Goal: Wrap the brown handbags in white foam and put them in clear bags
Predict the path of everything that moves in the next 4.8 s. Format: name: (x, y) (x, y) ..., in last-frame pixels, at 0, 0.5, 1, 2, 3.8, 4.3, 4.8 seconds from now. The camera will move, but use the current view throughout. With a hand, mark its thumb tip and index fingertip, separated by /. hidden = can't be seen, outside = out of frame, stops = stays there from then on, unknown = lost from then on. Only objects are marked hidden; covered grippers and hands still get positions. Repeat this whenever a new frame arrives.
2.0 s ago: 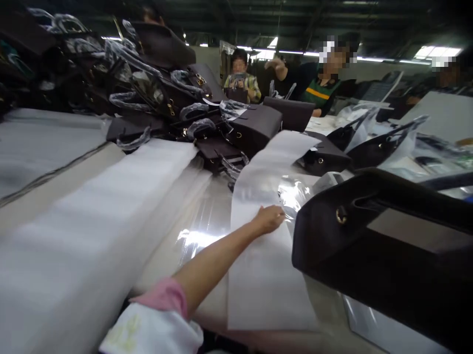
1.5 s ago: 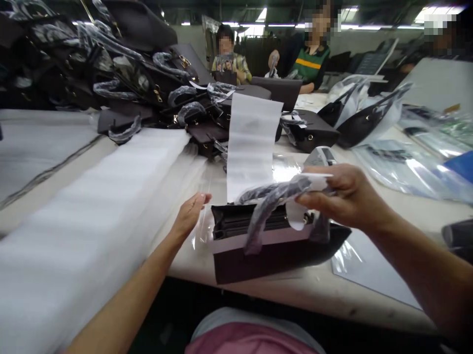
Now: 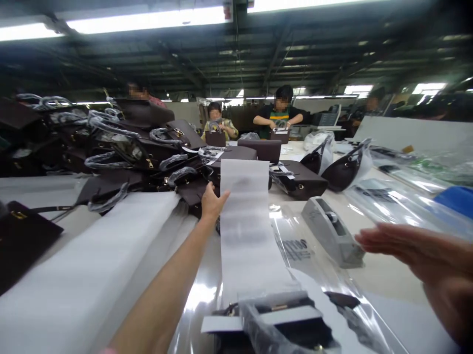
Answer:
brown handbag with plastic-wrapped handles: (288, 329) (288, 329) (288, 329) outside outside outside outside
white foam sheet: (248, 226) (264, 216) (265, 224) (269, 283) hidden hidden outside
left hand: (228, 192)/(218, 185) (245, 183)/(246, 186) (273, 211)/(276, 202) (252, 250)/(250, 259) outside/(253, 309) outside/(257, 330) (226, 301)/(226, 264)

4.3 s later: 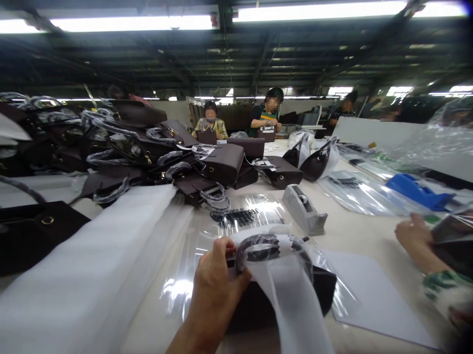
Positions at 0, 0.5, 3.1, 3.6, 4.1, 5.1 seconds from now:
brown handbag with plastic-wrapped handles: (270, 290) (270, 266) (266, 292) (271, 295) (274, 290) (260, 221)
white foam sheet: hidden (279, 264) hidden hidden (278, 303) (263, 234)
left hand: (247, 267)/(236, 250) (217, 240)/(217, 223) (279, 306)/(291, 273) (250, 313)/(256, 326) (267, 348)/(289, 339) (248, 232)/(253, 226)

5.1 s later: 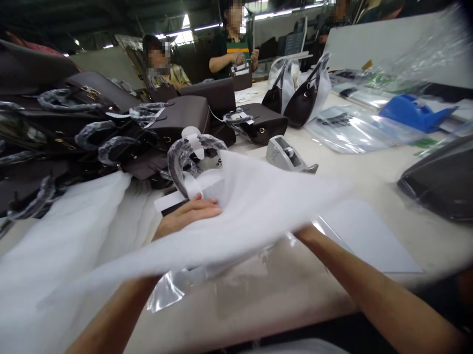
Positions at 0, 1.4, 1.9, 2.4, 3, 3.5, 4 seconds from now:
brown handbag with plastic-wrapped handles: (229, 202) (226, 241) (222, 237) (220, 236) (221, 236) (221, 229) (229, 221)
white foam sheet: (236, 216) (186, 165) (195, 157) (203, 157) (194, 154) (203, 187) (169, 185)
left hand: (206, 229)/(217, 214) (226, 296)/(232, 292) (223, 287)/(222, 263) (237, 278)/(234, 236) (241, 268)/(235, 220) (232, 258)/(228, 202) (232, 254)/(224, 198)
right hand: (260, 197)/(267, 201) (274, 263)/(279, 263) (274, 265)/(280, 273) (237, 184)/(246, 165) (203, 168)/(220, 179) (220, 197)/(221, 205) (217, 177)/(172, 155)

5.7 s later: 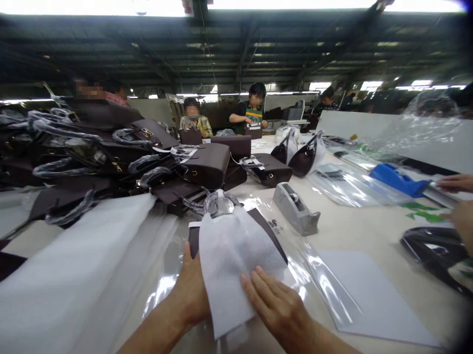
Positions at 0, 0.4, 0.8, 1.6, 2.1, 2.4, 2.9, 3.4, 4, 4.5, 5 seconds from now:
brown handbag with plastic-wrapped handles: (236, 256) (236, 252) (236, 244) (237, 244) (242, 245) (237, 244) (230, 237) (224, 239) (224, 237) (227, 235) (229, 235)
white foam sheet: (236, 265) (235, 257) (234, 251) (238, 241) (245, 241) (240, 244) (232, 236) (226, 238) (226, 236) stops
piece of clear tape: hidden hidden hidden hidden hidden hidden hidden hidden (320, 220) (305, 237) (259, 263)
left hand: (235, 283)/(237, 252) (212, 272)/(219, 260) (215, 269)/(217, 256) (263, 263)/(275, 238) (259, 269)/(279, 252) (263, 276)/(276, 260) (249, 262)/(265, 262) (247, 255)/(267, 257) (250, 257)/(265, 257) (249, 256)/(259, 246) (251, 258)/(263, 247)
right hand: (263, 297)/(245, 281) (258, 293)/(239, 277) (258, 289)/(243, 273) (273, 258)/(274, 249) (272, 258)/(279, 262) (274, 256)/(280, 262) (269, 253)/(271, 256) (310, 198)/(309, 201) (320, 221)/(324, 228) (311, 235)/(311, 240) (263, 263)/(262, 271)

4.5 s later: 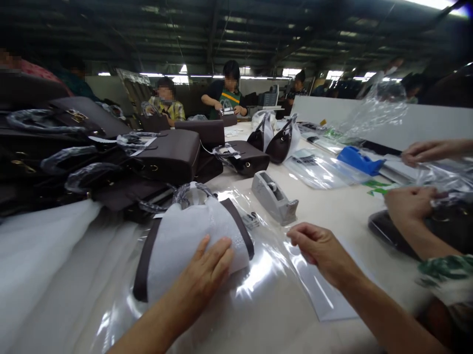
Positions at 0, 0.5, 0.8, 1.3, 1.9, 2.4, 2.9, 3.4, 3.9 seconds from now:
brown handbag with plastic-wrapped handles: (194, 246) (196, 246) (196, 247) (197, 247) (200, 245) (184, 261) (186, 259) (182, 266) (190, 251)
white foam sheet: (194, 246) (194, 246) (196, 247) (197, 247) (200, 245) (179, 263) (186, 259) (187, 263) (190, 251)
piece of clear tape: (285, 235) (235, 273) (235, 273) (238, 271) hidden hidden hidden hidden hidden
left hand: (222, 267)/(234, 254) (224, 270)/(238, 255) (226, 272)/(236, 264) (228, 272)/(237, 266) (228, 271)/(238, 266) (228, 322)/(234, 315) (144, 325)/(143, 315) (133, 307)/(138, 317) (148, 303)/(136, 281)
right hand: (292, 232)/(292, 237) (239, 274)/(239, 281) (239, 274)/(239, 276) (239, 271)/(246, 274) (244, 266)/(248, 247) (194, 246)/(185, 240) (185, 294)/(158, 285) (179, 312)/(155, 310) (176, 318)/(154, 302)

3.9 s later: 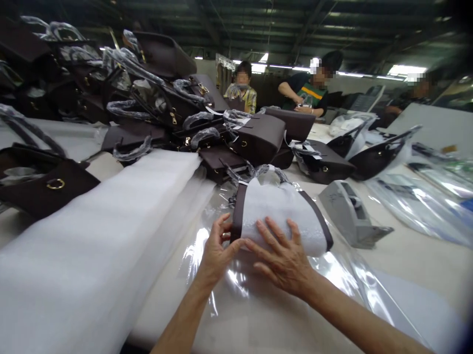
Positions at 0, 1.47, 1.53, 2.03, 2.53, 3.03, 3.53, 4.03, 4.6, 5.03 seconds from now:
brown handbag with plastic-wrapped handles: (279, 218) hidden hidden hidden hidden (299, 235) (298, 232) (291, 230) (293, 229) (280, 228)
white foam sheet: (279, 218) hidden hidden hidden hidden (302, 236) (300, 232) (293, 230) (296, 230) (283, 230)
piece of clear tape: hidden hidden hidden (397, 236) (397, 246) (285, 277) (277, 271) (276, 268) hidden hidden
right hand: (256, 262)/(246, 242) (390, 207)/(385, 210) (384, 203)/(379, 207) (408, 237)/(404, 242) (398, 240)/(393, 248) (292, 277)/(288, 289) (285, 269)/(279, 278) (283, 266)/(283, 275) (310, 276)/(299, 277) (274, 165)/(275, 170)

